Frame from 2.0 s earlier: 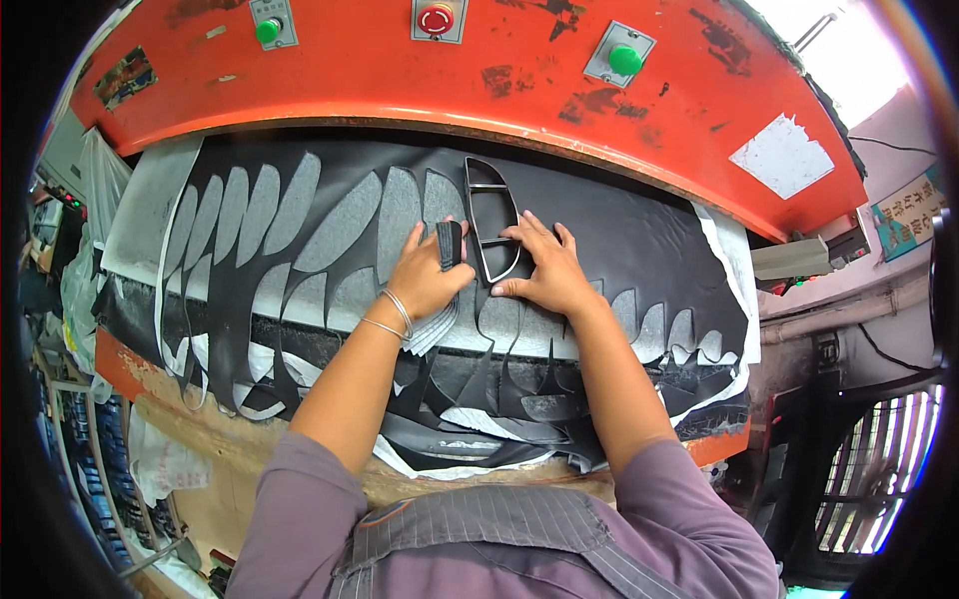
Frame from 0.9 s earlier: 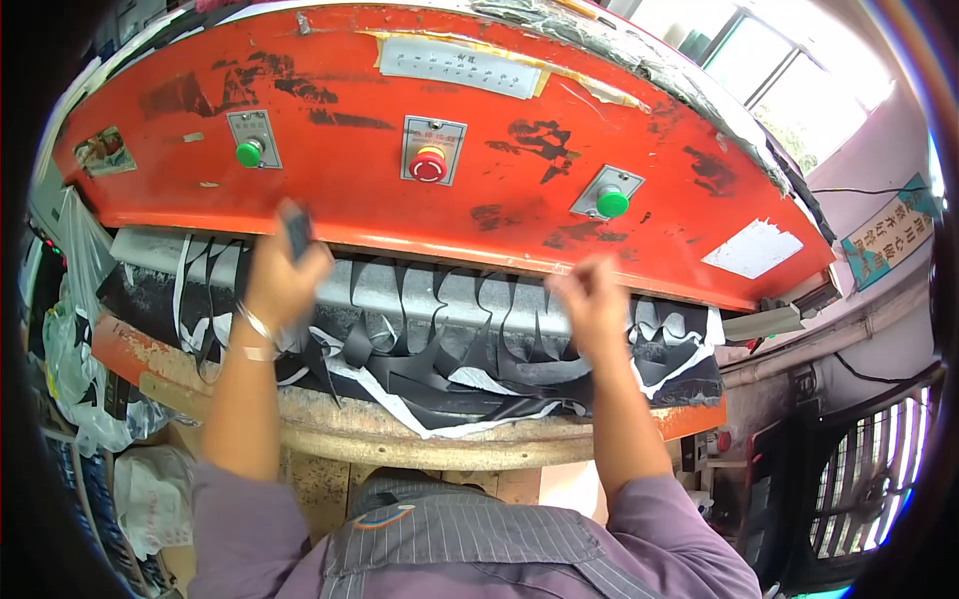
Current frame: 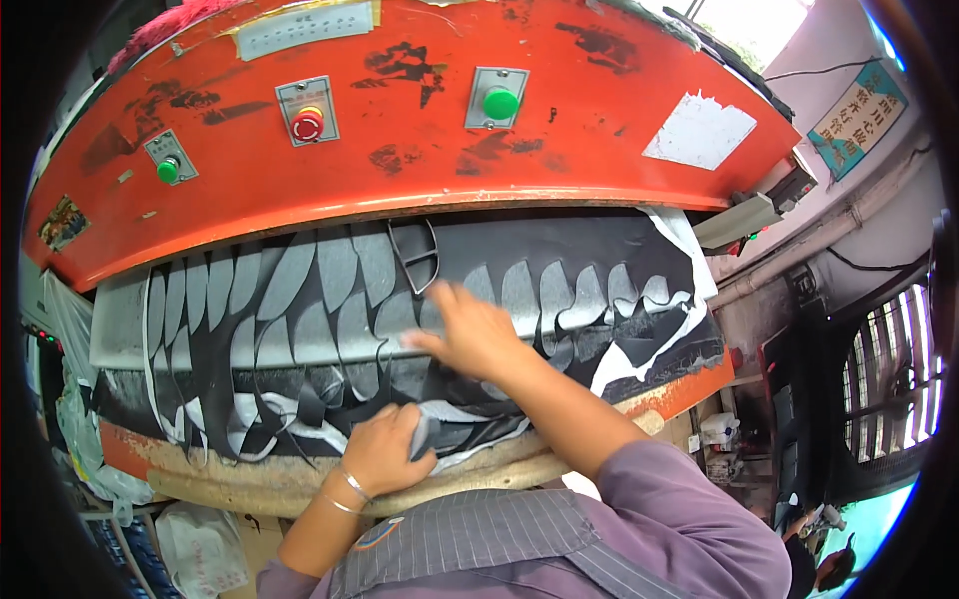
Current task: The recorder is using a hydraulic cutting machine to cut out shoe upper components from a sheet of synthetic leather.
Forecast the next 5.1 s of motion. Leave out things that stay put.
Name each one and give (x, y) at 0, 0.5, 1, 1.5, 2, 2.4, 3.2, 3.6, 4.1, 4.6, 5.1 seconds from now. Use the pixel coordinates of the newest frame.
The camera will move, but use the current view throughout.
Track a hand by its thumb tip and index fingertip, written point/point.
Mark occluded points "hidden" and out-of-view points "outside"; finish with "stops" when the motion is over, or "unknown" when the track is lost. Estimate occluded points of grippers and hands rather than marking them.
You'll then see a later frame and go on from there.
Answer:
metal cutting die: (415, 252) (449, 216) (459, 238) (461, 262) (461, 262) (461, 262) (436, 294) (476, 249) (499, 228) (499, 237) (503, 271)
stack of cut leather pieces: (424, 436) (403, 272) (432, 293) (175, 236) (445, 479) (463, 483) (397, 307) (414, 349) (437, 359) (431, 354) (158, 228)
sliding press table with cutting board: (397, 359) (413, 365) (413, 365) (413, 365) (406, 367) (414, 350) (413, 358) stops
left hand: (434, 453)/(416, 427) (419, 277)/(413, 263) (449, 304)/(441, 291) (199, 205)/(193, 207) (447, 495)/(434, 469) (471, 496)/(447, 476) (391, 271)/(417, 273) (437, 313)/(409, 297) (429, 321)/(419, 315) (428, 321)/(422, 309) (157, 215)/(148, 212)
right hand: (411, 348)/(435, 309) (437, 255)/(461, 229) (481, 300)/(476, 254) (500, 170)/(533, 139) (515, 496)/(513, 460) (518, 489)/(514, 464) (454, 344)/(434, 294) (486, 290)/(488, 264) (514, 295)/(510, 241) (516, 295)/(510, 242) (511, 162)/(547, 134)

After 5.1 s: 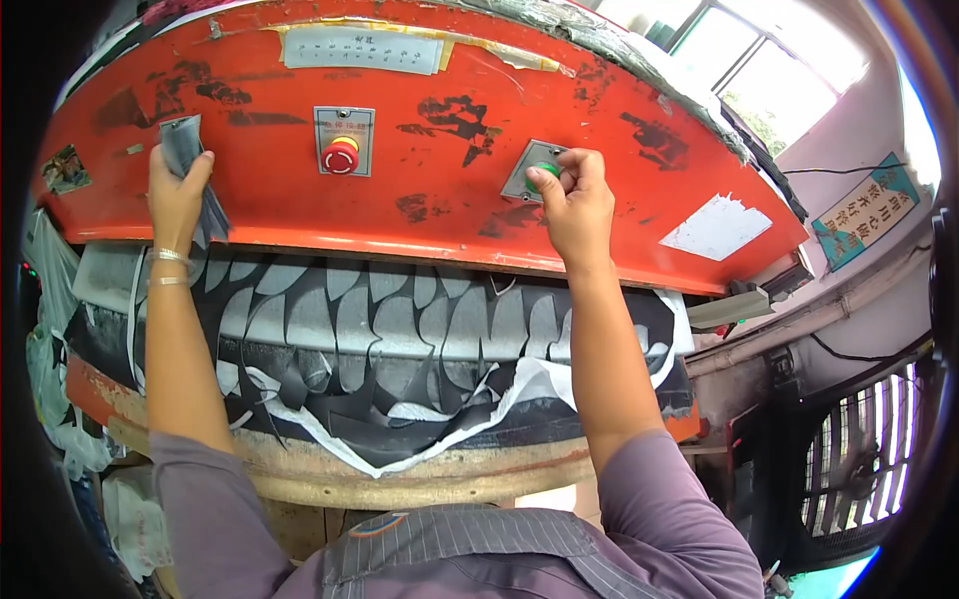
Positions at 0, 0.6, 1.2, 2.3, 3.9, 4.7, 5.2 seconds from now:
metal cutting die: (502, 283) (488, 274) (478, 267) (522, 284) (545, 272) (555, 249) (553, 285)
stack of cut leather pieces: (190, 168) (428, 483) (477, 395) (497, 401) (478, 469) (522, 386) (530, 398)
sliding press table with cutting board: (382, 371) (395, 352) (420, 381) (420, 381) (414, 351) (418, 396) (418, 396)
left hand: (194, 155)/(184, 150) (432, 504)/(411, 474) (483, 417)/(465, 378) (498, 416)/(480, 383) (480, 493)/(456, 465) (518, 402)/(513, 363) (525, 413)/(517, 375)
right hand: (527, 188)/(561, 169) (477, 491)/(479, 463) (463, 306)/(493, 281) (532, 344)/(531, 299) (518, 482)/(517, 455) (547, 278)/(556, 258) (557, 349)/(561, 300)

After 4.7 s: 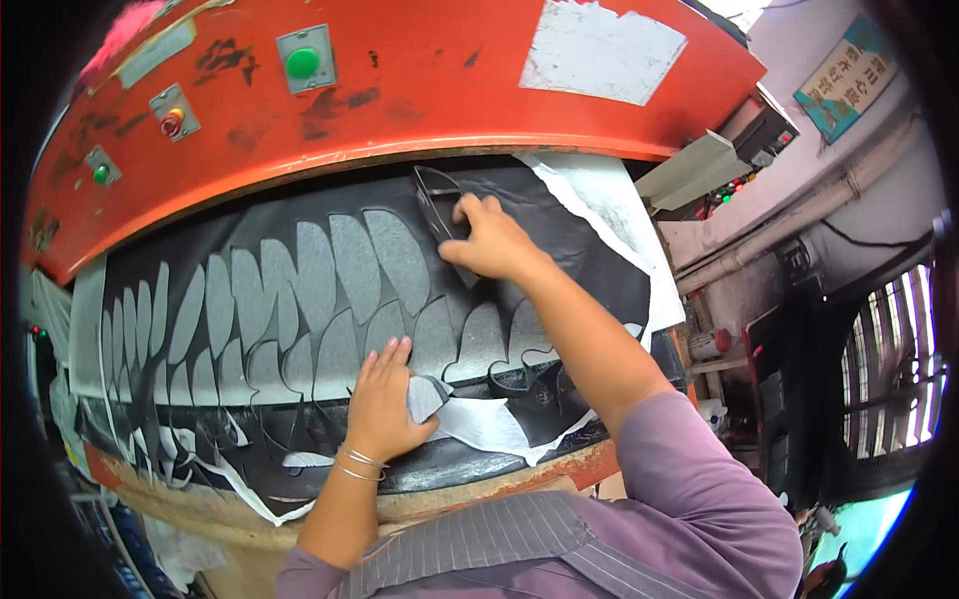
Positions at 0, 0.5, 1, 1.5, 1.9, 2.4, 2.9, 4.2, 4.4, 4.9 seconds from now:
metal cutting die: (445, 217) (454, 262) (445, 267) (436, 253) (436, 253) (436, 253) (409, 211) (474, 229) (486, 238) (490, 247)
stack of cut leather pieces: (427, 397) (438, 410) (412, 399) (68, 306) (209, 436) (311, 486) (382, 405) (402, 357) (417, 357) (325, 359)
sliding press table with cutting board: (375, 382) (375, 382) (375, 382) (375, 382) (375, 382) (326, 362) (359, 370) stops
left hand: (426, 415)/(409, 374) (436, 427)/(418, 386) (420, 416)/(398, 381) (65, 280)/(57, 281) (202, 415)/(199, 388) (324, 473)/(333, 453) (366, 395)/(380, 361) (411, 323)/(395, 308) (430, 332)/(407, 312) (319, 333)/(309, 320)
right hand: (439, 259)/(456, 224) (476, 339)/(473, 276) (468, 336)/(464, 271) (223, 219)/(250, 167) (369, 459)/(381, 422) (437, 496)/(432, 473) (399, 263)/(423, 221) (483, 275)/(493, 243) (506, 309)/(500, 253) (512, 309)/(507, 247)

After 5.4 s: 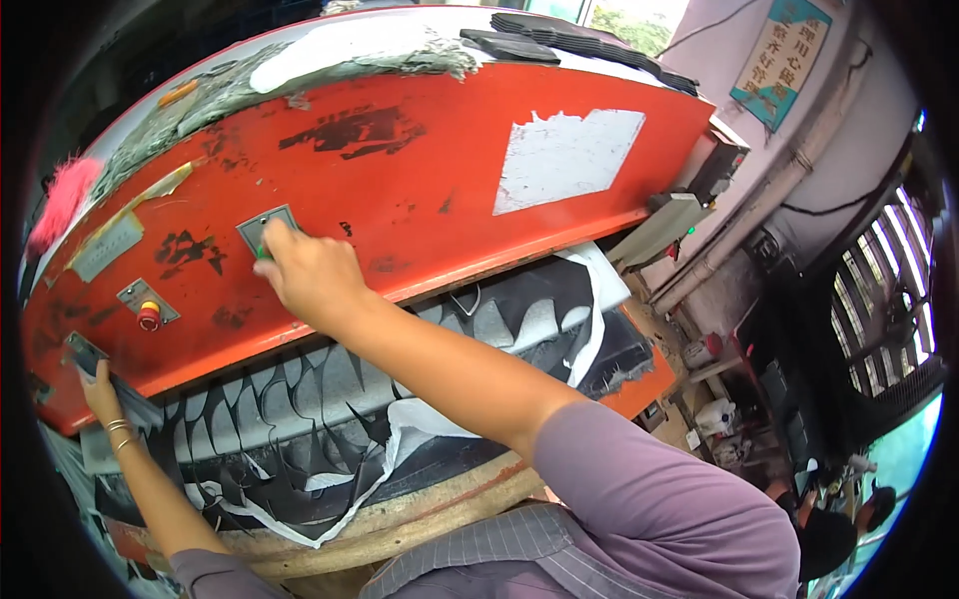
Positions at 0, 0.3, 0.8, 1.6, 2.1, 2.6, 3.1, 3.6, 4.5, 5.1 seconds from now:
metal cutting die: (466, 299) (466, 299) (466, 299) (473, 258) (510, 316) (543, 296) (548, 294) (557, 279) stops
stack of cut leather pieces: (108, 377) (204, 454) (350, 493) (422, 407) (472, 396) (514, 376) (522, 375) (274, 406) (409, 542) (398, 506)
sliding press table with cutting board: (360, 427) (360, 427) (387, 403) (391, 426) (391, 426) (391, 426) (391, 426) (391, 426) (379, 422) (400, 407)
left hand: (100, 356)/(89, 353) (180, 442)/(183, 427) (364, 495)/(374, 479) (412, 405)/(432, 386) (493, 388)/(462, 363) (529, 382)/(504, 349) (533, 383)/(512, 344) (260, 384)/(248, 376) (424, 544)/(393, 512) (420, 514)/(402, 480)
right hand: (263, 278)/(283, 250) (367, 439)/(379, 411) (463, 504)/(458, 489) (464, 278)/(466, 255) (541, 345)/(512, 323) (572, 312)/(561, 271) (578, 308)/(569, 269) (528, 339)/(528, 303) (508, 499)/(500, 475) (540, 360)/(532, 319)

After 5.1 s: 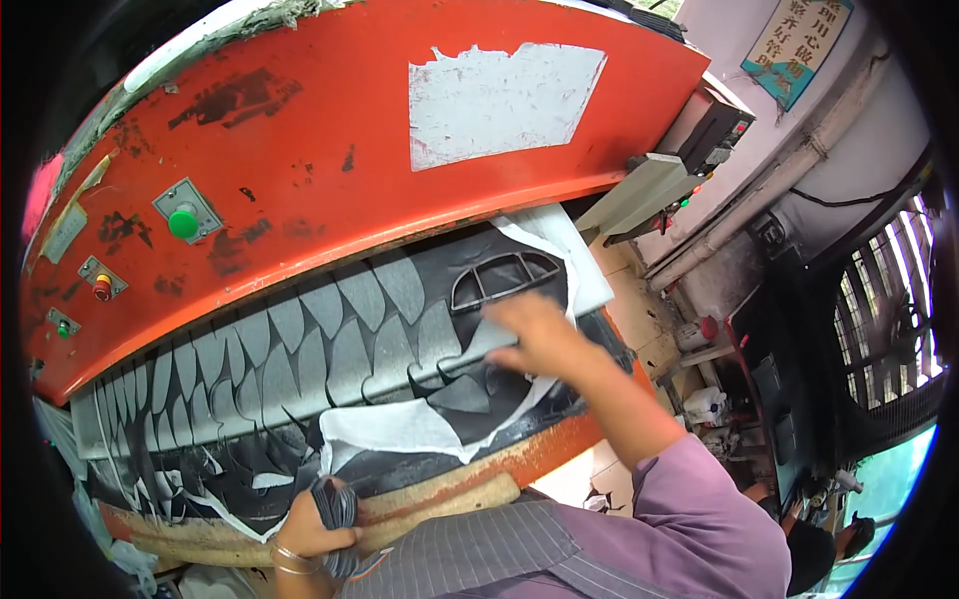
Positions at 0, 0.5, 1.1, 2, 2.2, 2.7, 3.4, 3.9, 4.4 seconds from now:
metal cutting die: (503, 279) (504, 331) (464, 310) (460, 273) (468, 274) (460, 280) (460, 306) (466, 274) (462, 268)
stack of cut leather pieces: (339, 524) (434, 426) (413, 434) (434, 386) (426, 383) (435, 389) (422, 394) (436, 394) (434, 386)
sliding press table with cutting board: (352, 404) (369, 425) stops
left hand: (360, 535)/(343, 496) (467, 426)/(439, 391) (430, 417)/(413, 393) (452, 376)/(418, 327) (445, 373)/(418, 326) (458, 385)/(427, 326) (444, 394)/(425, 328) (456, 392)/(433, 332) (453, 385)/(429, 325)
right hand: (492, 368)/(483, 321) (524, 391)/(528, 347) (495, 341)/(477, 288) (493, 271)/(490, 224) (492, 267)/(494, 230) (474, 258)/(468, 218) (451, 279)/(442, 278) (489, 269)/(495, 249) (484, 265)/(500, 238)

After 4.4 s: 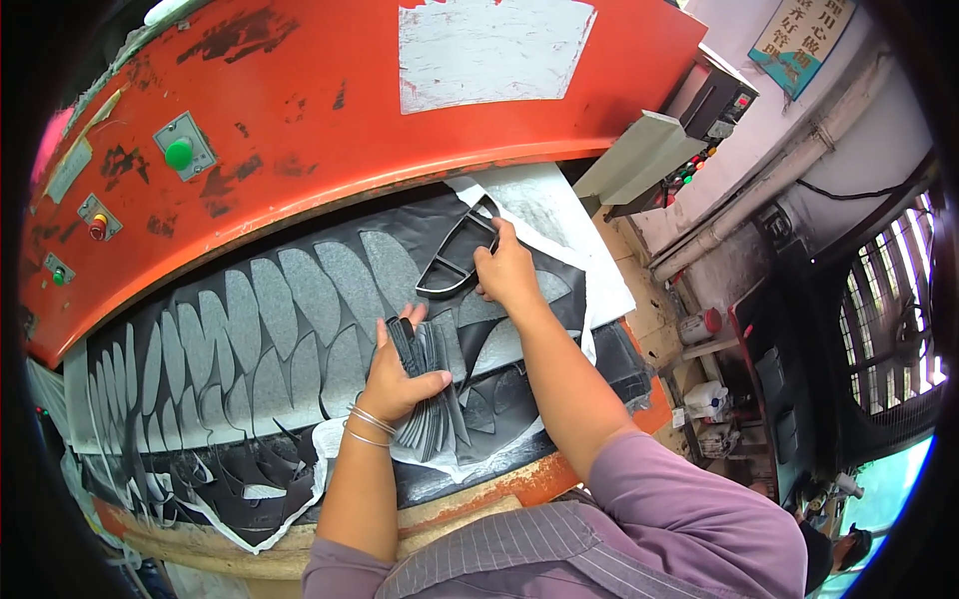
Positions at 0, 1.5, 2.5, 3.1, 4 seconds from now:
metal cutting die: (458, 252) (436, 532) (333, 520) stops
stack of cut leather pieces: (424, 382) outside hidden hidden hidden
black synthetic leather sheet: (322, 344) (322, 344) (296, 358) (275, 373) (292, 370)
left hand: (445, 381)/(421, 314) outside (203, 573)/(204, 568) (175, 387)/(173, 396) (188, 474)/(183, 477)
right hand: (483, 251)/(502, 223) (406, 434)/(415, 419) (510, 196)/(543, 181) (462, 292)/(483, 268) (532, 420)/(538, 397)

